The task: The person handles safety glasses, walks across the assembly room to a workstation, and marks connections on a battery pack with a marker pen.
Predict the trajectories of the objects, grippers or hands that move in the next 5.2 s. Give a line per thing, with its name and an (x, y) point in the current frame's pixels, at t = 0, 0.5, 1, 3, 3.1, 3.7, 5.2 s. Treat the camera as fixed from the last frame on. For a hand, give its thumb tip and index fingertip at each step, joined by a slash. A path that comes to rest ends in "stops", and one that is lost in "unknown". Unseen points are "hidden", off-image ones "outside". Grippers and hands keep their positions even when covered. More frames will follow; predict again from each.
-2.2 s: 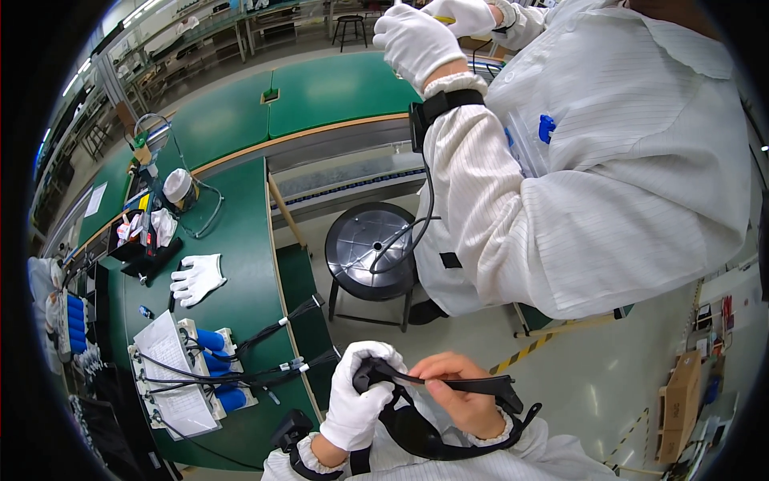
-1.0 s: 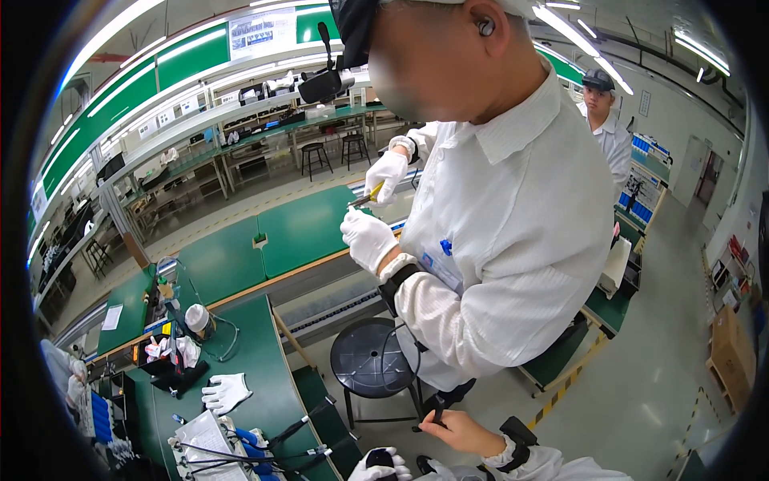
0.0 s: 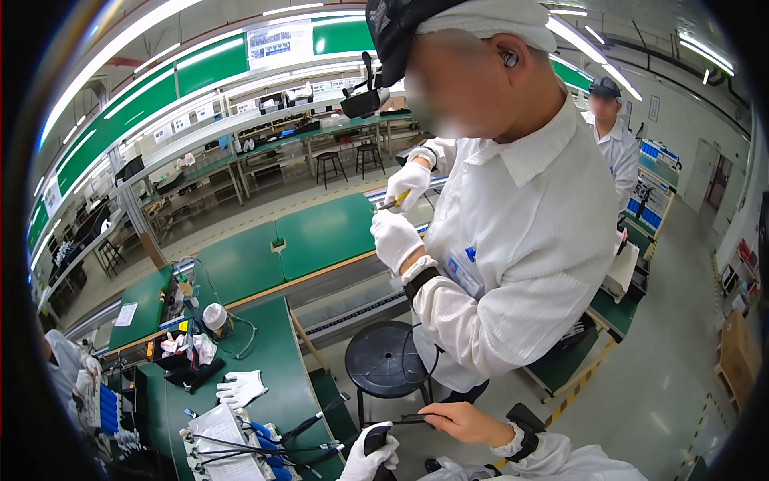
black safety glasses: (380, 440) (375, 440) (373, 439) (358, 435) (358, 435) (359, 435) outside
left hand: (392, 448)/(388, 427) (388, 454)/(384, 428) (387, 454)/(384, 427) (375, 450)/(372, 425) (374, 450)/(372, 425) (374, 449)/(373, 425) outside
right hand: (428, 420)/(419, 414) (426, 423)/(417, 416) (425, 421)/(416, 414) (407, 418)/(400, 413) (407, 418)/(400, 413) (407, 418)/(399, 413) outside

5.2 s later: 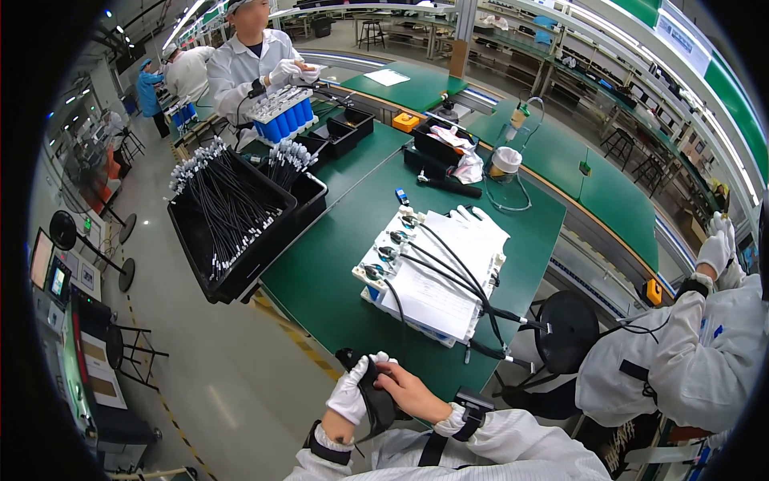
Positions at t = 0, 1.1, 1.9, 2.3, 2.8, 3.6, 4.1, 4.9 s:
left hand: (356, 357)/(372, 356) (304, 273)/(295, 260) (351, 336)/(355, 319) (368, 334)/(372, 316) (436, 323)/(427, 300) (464, 318)/(472, 311) (452, 322)/(464, 312) (429, 350)/(437, 339)
right hand: (381, 380)/(375, 365) (559, 398)/(551, 391) (640, 241)/(635, 234) (542, 356)/(538, 349) (520, 401)/(517, 396) (523, 401)/(519, 396) (522, 407)/(518, 403) (497, 427)/(495, 420)

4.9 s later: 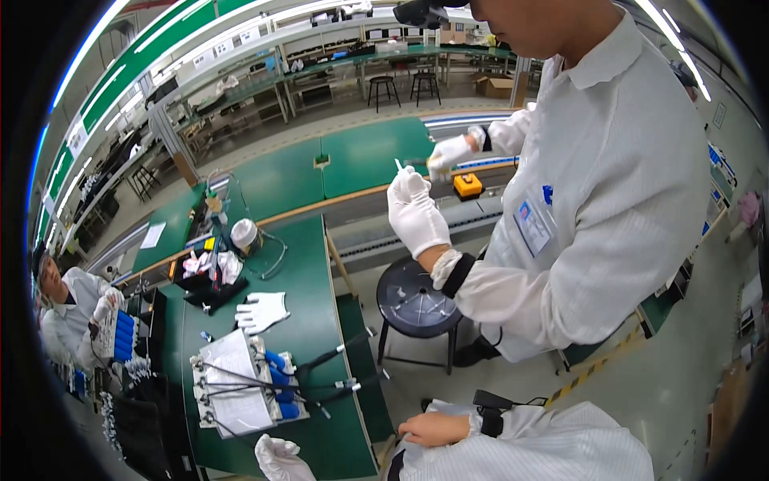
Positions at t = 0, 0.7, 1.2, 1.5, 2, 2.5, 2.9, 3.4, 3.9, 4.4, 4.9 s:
left hand: (262, 450)/(266, 436) outside/(265, 475) outside/(261, 471) (258, 479)/(259, 465) (260, 468)/(261, 456) (259, 476)/(261, 463) (259, 478)/(261, 465) (261, 469)/(265, 456) (239, 441)/(240, 428) (275, 411)/(261, 392) (284, 411)/(258, 392)
right hand: (409, 442)/(406, 437) outside outside outside/(393, 478) outside/(394, 477) outside/(397, 480) outside/(398, 480) outside/(399, 476) (374, 480)/(376, 472) (361, 471)/(363, 465) (372, 472)/(370, 465)

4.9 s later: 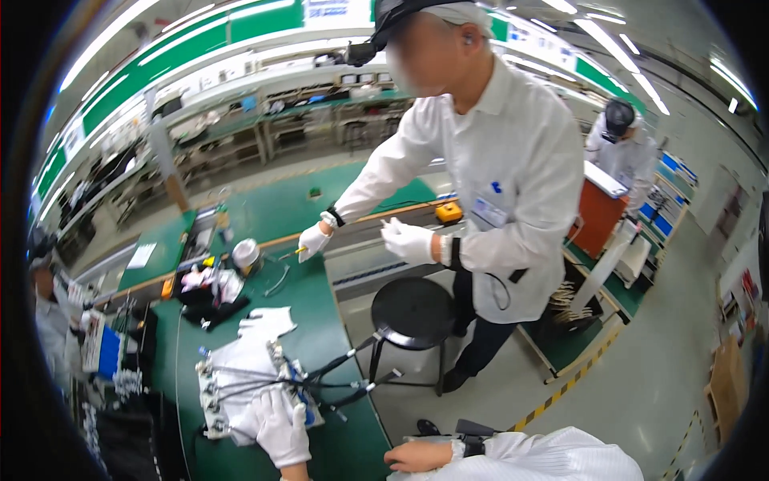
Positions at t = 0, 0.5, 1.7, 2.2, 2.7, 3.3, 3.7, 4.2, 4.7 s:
left hand: (303, 408)/(273, 393) (315, 415)/(274, 395) (296, 424)/(271, 406) (299, 436)/(274, 423) (304, 435)/(279, 418) (294, 428)/(272, 421) (293, 424)/(269, 414) (301, 403)/(284, 391) (296, 399)/(277, 390)
right hand: (394, 470)/(389, 465) (398, 471)/(394, 466) (403, 210)/(401, 207) (428, 230)/(423, 226) (451, 289)/(441, 296) (402, 325)/(400, 317) (395, 365)/(388, 353) (472, 409)/(477, 399) (424, 435)/(426, 429)

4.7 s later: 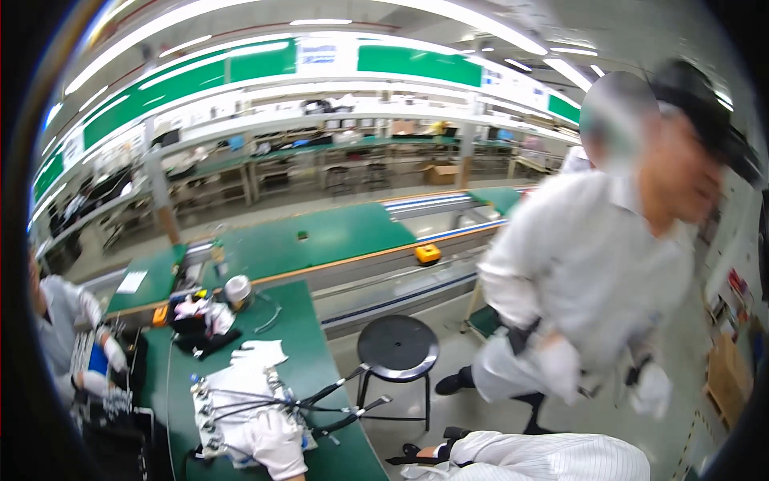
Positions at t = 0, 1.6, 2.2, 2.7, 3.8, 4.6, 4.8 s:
blue-cell battery pack with black cables: (249, 412) (249, 412) (249, 412) (249, 412) (246, 440) (267, 425) (269, 428)
left hand: (283, 427)/(264, 418) (357, 360)/(358, 366) (322, 465)/(337, 459) outside (274, 435)/(300, 444) (292, 468)/outside outside
right hand: (411, 462)/(412, 457) (586, 264)/(584, 267) (410, 319)/(405, 313) (276, 342)/(264, 340) (188, 421)/(194, 425) (308, 348)/(311, 354) (344, 357)/(348, 362)

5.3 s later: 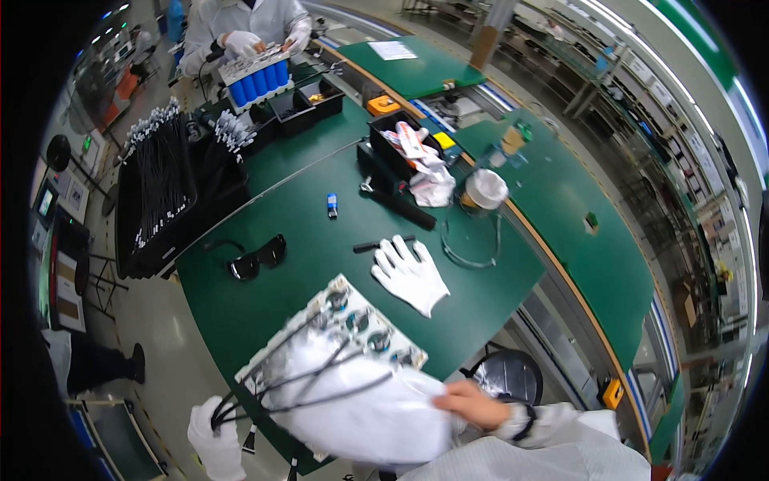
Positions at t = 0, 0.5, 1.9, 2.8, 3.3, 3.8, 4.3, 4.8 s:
paper sheets in clear plastic sleeve: (358, 403) (408, 389) (284, 195) (328, 203) stops
small blue stamp: (332, 206) (332, 206) (332, 206) (358, 200) (342, 195) (340, 198) (359, 213) (359, 213)
left hand: (229, 415)/(222, 405) (265, 400)/(258, 393) (301, 428)/(282, 420) (294, 420)/(278, 411) (294, 420)/(279, 410) (295, 421)/(279, 411) (300, 419)/(277, 405) (326, 436)/(268, 406)
right hand: (438, 394)/(445, 414) (475, 369)/(455, 363) (285, 157)/(277, 153) (359, 209)/(360, 193) (339, 201)/(341, 188) (336, 201)/(338, 191) (369, 214)/(374, 193) (425, 216)/(426, 199)

